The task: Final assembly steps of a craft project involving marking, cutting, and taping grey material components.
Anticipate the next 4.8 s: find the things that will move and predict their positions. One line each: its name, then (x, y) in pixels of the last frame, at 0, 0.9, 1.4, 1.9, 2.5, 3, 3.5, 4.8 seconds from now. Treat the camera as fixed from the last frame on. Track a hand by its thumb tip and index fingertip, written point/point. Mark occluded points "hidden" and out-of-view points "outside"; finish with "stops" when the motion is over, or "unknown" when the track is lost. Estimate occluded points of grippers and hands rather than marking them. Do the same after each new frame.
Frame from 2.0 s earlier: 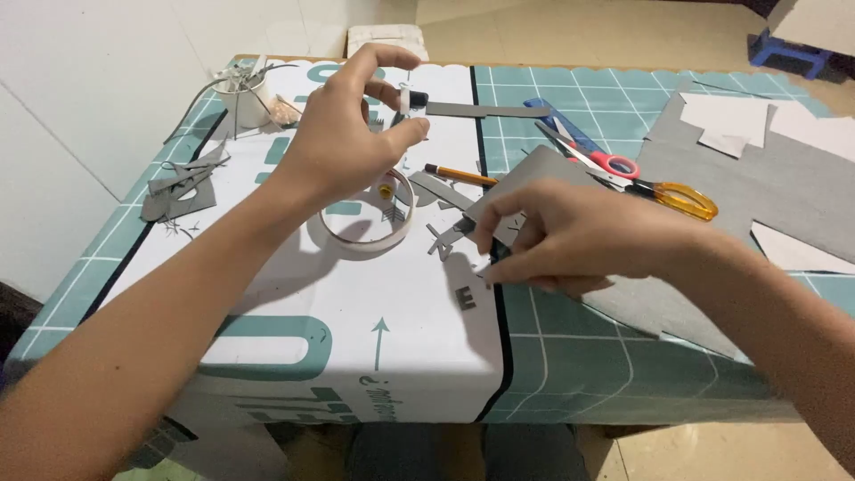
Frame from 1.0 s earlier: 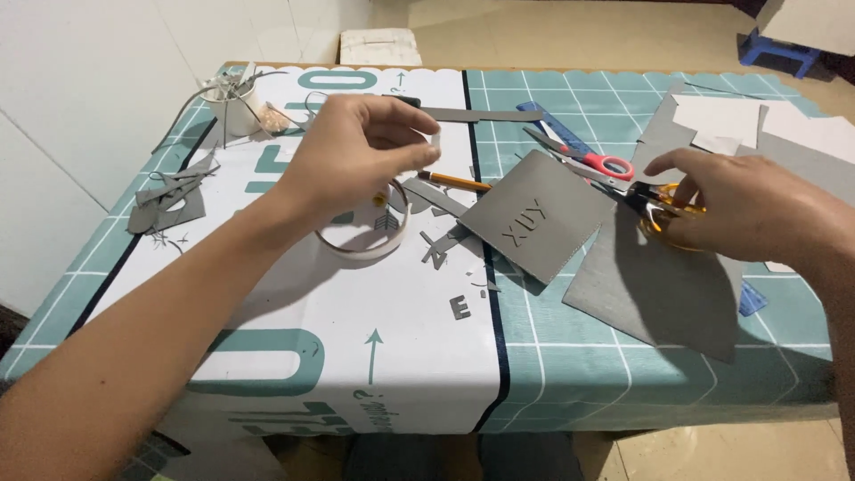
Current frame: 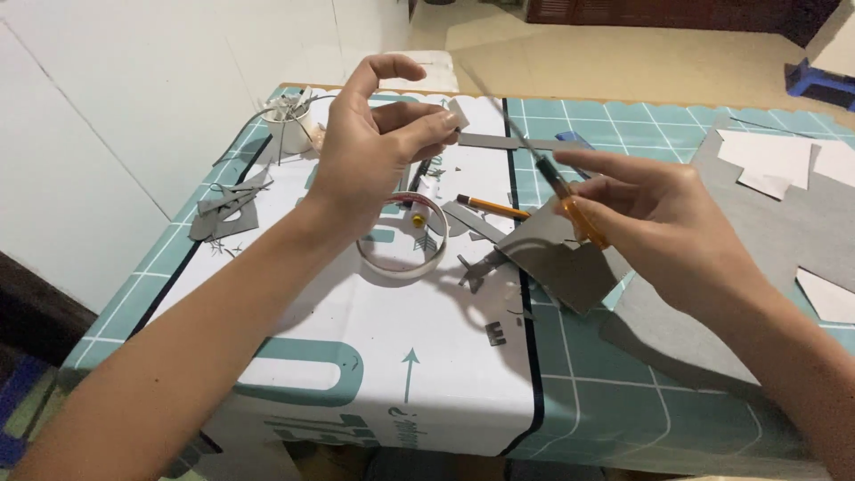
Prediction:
orange-handled scissors: (548, 171) (528, 185) (530, 186) (530, 184) (556, 167) (546, 185) (540, 194) (633, 171)
small piece of white tape: (457, 114) (470, 132) (471, 131) (470, 132) (473, 170) hidden hidden hidden
left hand: (457, 115)/(423, 81) (458, 135)/(403, 113) (457, 132)/(394, 111) (456, 128)/(394, 116) (473, 167)/(429, 134) (466, 145)/(468, 132) (470, 161)/(458, 153) (464, 175)/(454, 180)
right hand: (575, 202)/(554, 156) (551, 226)/(525, 163) (553, 226)/(525, 165) (552, 230)/(526, 164) (570, 214)/(555, 145) (572, 228)/(546, 161) (568, 233)/(542, 170) (642, 198)/(658, 133)

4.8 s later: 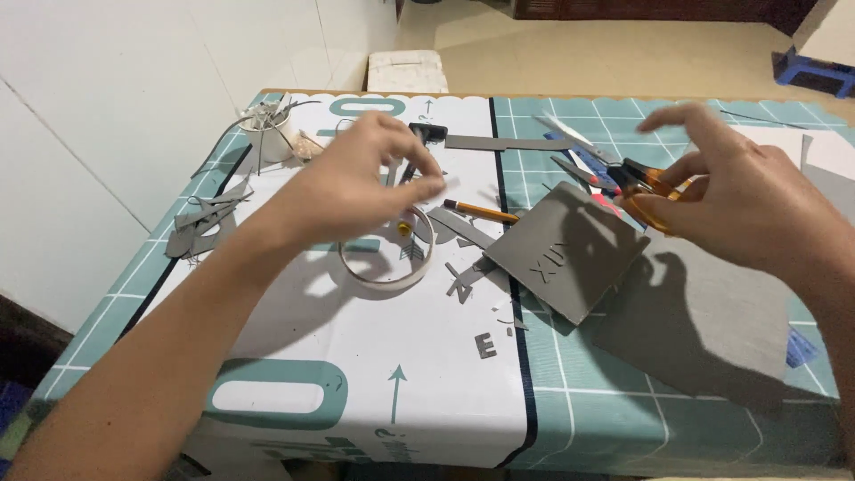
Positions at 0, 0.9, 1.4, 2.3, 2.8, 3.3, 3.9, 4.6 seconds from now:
orange-handled scissors: (621, 172) (599, 172) stops
small grey letter E cutout: (485, 346) (485, 346) (505, 356) (534, 215) (534, 234) (537, 231) stops
left hand: (448, 182)/(439, 187) (468, 241)/(466, 244) (468, 232)/(464, 233) (515, 225)/(508, 228) (528, 243)/(522, 245) stops
right hand: (632, 200)/(646, 132) (497, 335)/(464, 329) (506, 360)/(507, 355) (534, 235)/(527, 245) (536, 251)/(531, 260) (539, 248)/(535, 260) (542, 248)/(534, 252) (545, 245)/(534, 249)

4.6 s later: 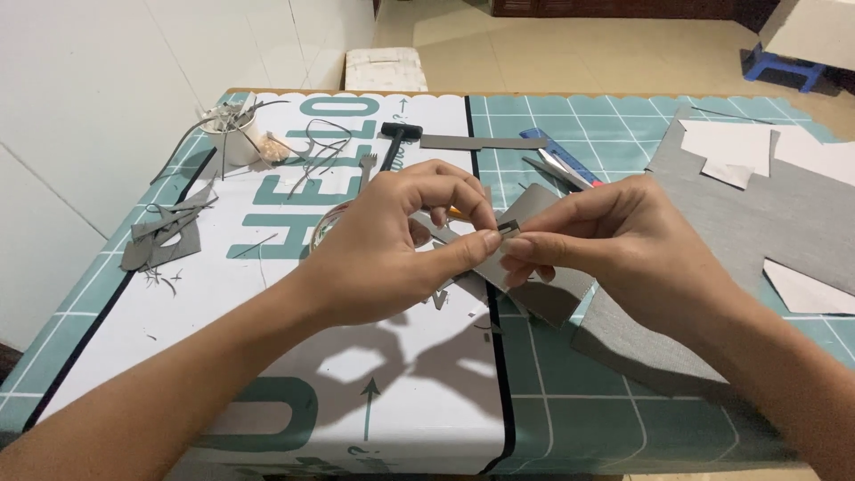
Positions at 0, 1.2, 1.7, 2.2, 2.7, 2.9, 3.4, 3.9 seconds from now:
orange-handled scissors: (564, 170) (564, 170) (564, 170) (617, 218) (622, 212) (641, 171) (518, 209) (508, 214)
small grey letter E cutout: (508, 228) (520, 291) (523, 289) (456, 200) (435, 176) (432, 171) (435, 153) (441, 157)
left hand: (495, 239)/(487, 245) (513, 296)/(530, 278) (513, 290)/(515, 272) (457, 207)/(455, 202) (438, 178)/(433, 185) (435, 175)/(428, 183) (432, 162)/(441, 162) (440, 167)/(450, 167)
right hand: (515, 247)/(504, 251) (521, 293)/(527, 283) (525, 295)/(525, 265) (658, 247)/(654, 220) (648, 253)/(643, 214) (657, 206)/(658, 182) (529, 236)/(488, 201) (522, 246)/(480, 234)

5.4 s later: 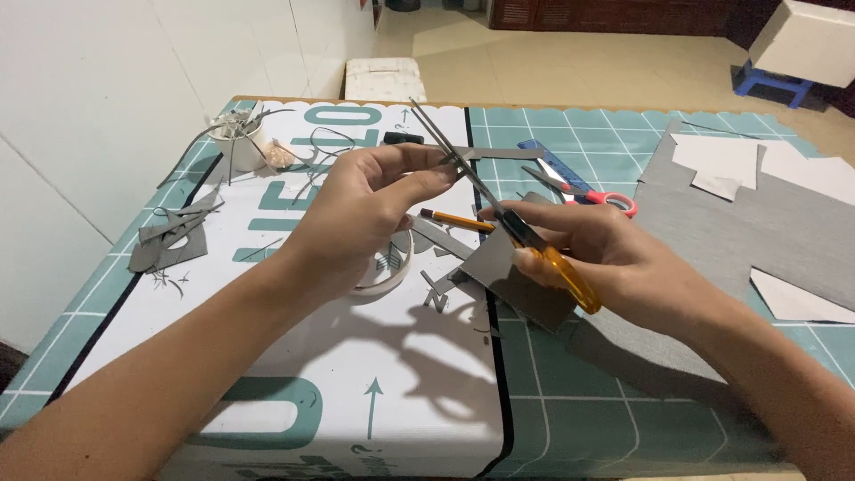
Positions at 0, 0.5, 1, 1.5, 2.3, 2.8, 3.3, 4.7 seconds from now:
orange-handled scissors: (512, 223) (568, 194) (654, 245) (675, 263) stops
small grey letter E cutout: (452, 164) (436, 178) (438, 179) (436, 175) (441, 177) (454, 200) (500, 199) (495, 219)
small piece of white tape: hidden hidden hidden hidden hidden hidden (463, 130) (461, 149)
left hand: (446, 174)/(454, 165) (440, 184)/(438, 191) (441, 185)/(434, 190) (441, 179)/(432, 185) (444, 182)/(439, 184) (455, 203)/(451, 207) (466, 213)/(491, 194) (487, 216)/(484, 216)
right hand: (519, 255)/(473, 216) (580, 237)/(555, 172) (672, 282)/(654, 237) (615, 227)/(590, 215) (614, 237)/(585, 230) (583, 205)/(580, 192) (515, 170)/(504, 158) (510, 202)/(541, 166)

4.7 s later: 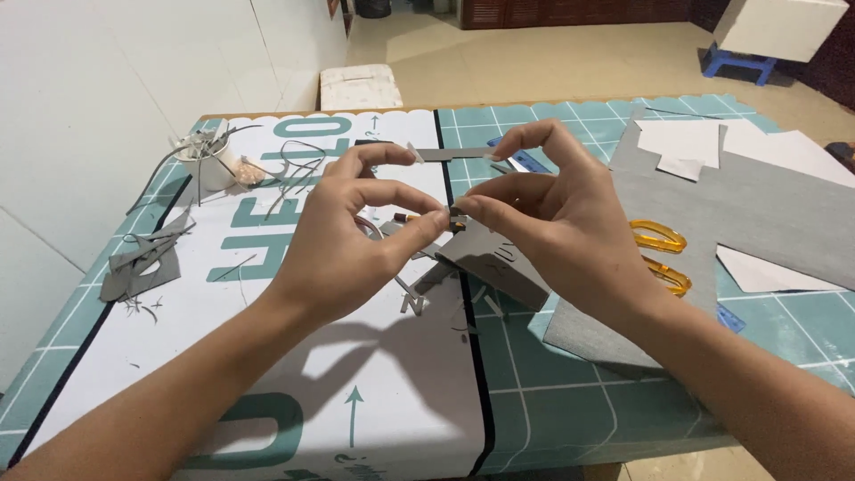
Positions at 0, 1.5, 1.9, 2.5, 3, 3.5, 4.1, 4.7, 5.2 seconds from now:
small grey letter E cutout: (456, 219) (450, 219) (452, 219) (452, 217) (453, 210) (443, 214) (444, 205) (447, 219) (437, 232)
small piece of white tape: (415, 154) (399, 142) (406, 143) (408, 147) (409, 143) (399, 149) (390, 145) (401, 151) (403, 169)
left hand: (447, 217)/(445, 217) (443, 224)/(445, 223) (447, 226)/(452, 221) (444, 228)/(449, 219) (450, 221)/(453, 212) (433, 203)/(435, 206) (433, 200)/(432, 203) (441, 216)/(440, 222) (434, 219)/(436, 229)
right hand: (467, 202)/(494, 164) (456, 208)/(448, 217) (457, 202)/(449, 215) (459, 204)/(449, 205) (460, 198)/(450, 201) (458, 194)/(437, 212) (458, 201)/(449, 184) (454, 210)/(444, 214) (456, 230)/(436, 219)

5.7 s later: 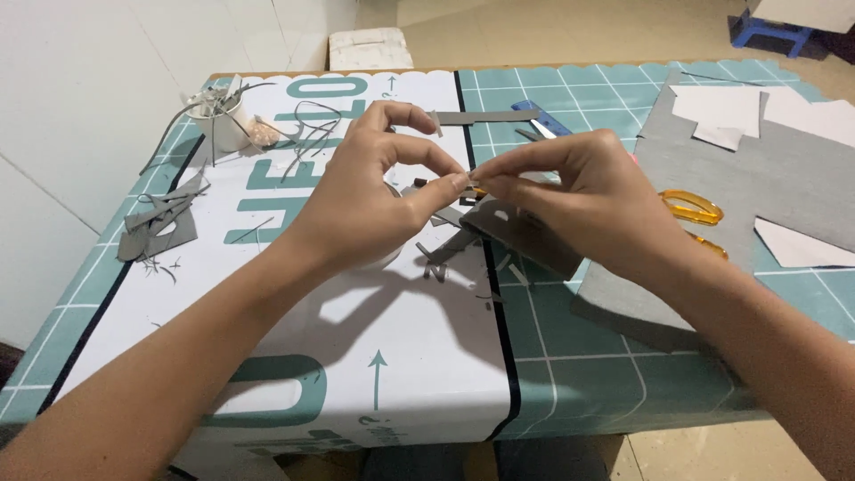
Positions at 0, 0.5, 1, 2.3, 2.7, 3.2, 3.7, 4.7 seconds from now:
orange-handled scissors: (664, 216) (664, 216) (664, 216) (641, 209) (665, 198) (543, 160) (545, 165) (544, 171)
small grey letter E cutout: (469, 194) (476, 203) (446, 326) (440, 323) stops
small piece of white tape: (436, 123) (455, 137) (419, 111) (420, 148) (414, 147) (407, 144) (423, 159) (434, 167)
left hand: (467, 175)/(465, 187) (473, 194)/(468, 206) (406, 109)/(437, 93) (423, 141)/(421, 148) (413, 127)/(414, 146) (412, 158)/(405, 141) (424, 178)/(421, 156) (437, 200)/(435, 163)
right hand: (487, 183)/(471, 182) (479, 197)/(477, 212) (449, 314)/(452, 327) (689, 240)/(657, 186) (687, 223)/(677, 194) (579, 183)/(538, 145) (586, 177)/(544, 150) (585, 180)/(542, 154)

